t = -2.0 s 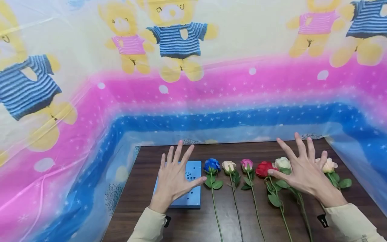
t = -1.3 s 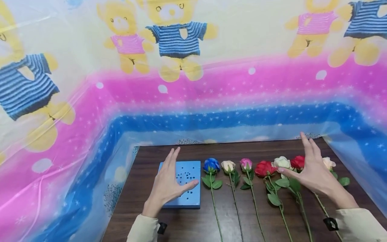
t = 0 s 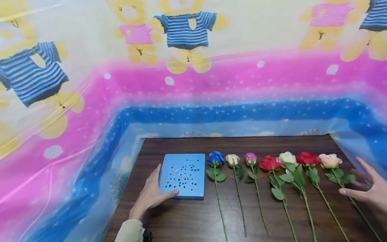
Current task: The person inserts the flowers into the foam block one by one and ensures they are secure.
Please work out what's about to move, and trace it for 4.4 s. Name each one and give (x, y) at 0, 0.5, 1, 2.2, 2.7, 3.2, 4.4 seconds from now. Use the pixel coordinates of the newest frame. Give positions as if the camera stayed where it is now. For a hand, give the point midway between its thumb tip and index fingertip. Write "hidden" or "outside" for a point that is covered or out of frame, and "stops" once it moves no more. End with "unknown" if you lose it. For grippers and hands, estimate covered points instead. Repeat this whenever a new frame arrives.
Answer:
large peach rose: (337, 177) (337, 177) (337, 177) hidden hidden (347, 164) (328, 121)
right hand: (338, 167) (339, 177) (338, 184) unknown

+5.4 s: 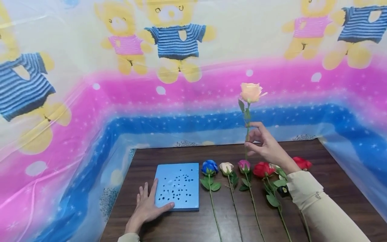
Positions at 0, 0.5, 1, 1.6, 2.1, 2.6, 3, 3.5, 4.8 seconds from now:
large peach rose: (248, 115) (221, 120) (198, 127) (181, 133) (169, 135) (164, 136) (163, 138) (161, 142) (150, 143)
right hand: (239, 135) (215, 139) (196, 145) (180, 150) (169, 152) (162, 153) (160, 152) (159, 155) (162, 149)

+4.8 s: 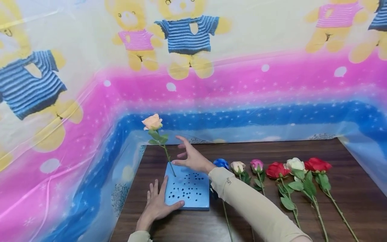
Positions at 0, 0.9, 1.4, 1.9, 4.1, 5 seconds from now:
right hand: (172, 147) (191, 129) (207, 126) (226, 120) (328, 146) (325, 185)

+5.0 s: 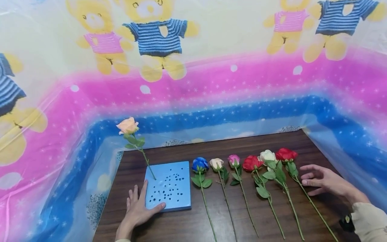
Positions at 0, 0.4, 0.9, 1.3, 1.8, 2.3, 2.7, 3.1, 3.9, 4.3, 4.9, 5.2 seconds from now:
large red rose: (293, 171) (293, 171) (293, 171) (293, 170) (295, 161) (299, 154) (299, 144) (301, 128) (264, 110) (241, 110) (222, 112) (212, 112)
right hand: (292, 172) (292, 177) (289, 181) (290, 182) (291, 173) (292, 168) (291, 160) (286, 144) (251, 126) (231, 125) (215, 127) (205, 127)

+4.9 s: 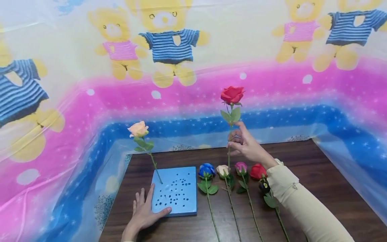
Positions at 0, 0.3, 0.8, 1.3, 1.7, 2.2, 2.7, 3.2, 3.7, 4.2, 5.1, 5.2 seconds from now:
large red rose: (231, 118) (221, 118) (211, 119) (199, 122) (189, 124) (180, 126) (172, 131) (172, 134) (168, 137) (164, 135) stops
right hand: (223, 132) (213, 133) (205, 133) (194, 136) (186, 138) (177, 141) (169, 145) (168, 148) (166, 152) (167, 151) (184, 142) (187, 141)

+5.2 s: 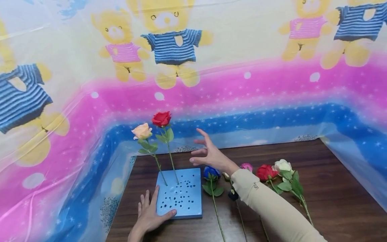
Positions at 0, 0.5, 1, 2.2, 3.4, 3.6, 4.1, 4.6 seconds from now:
right hand: (191, 142) (218, 134) (244, 132) (293, 148) (294, 184) (293, 187) (290, 193) (290, 194)

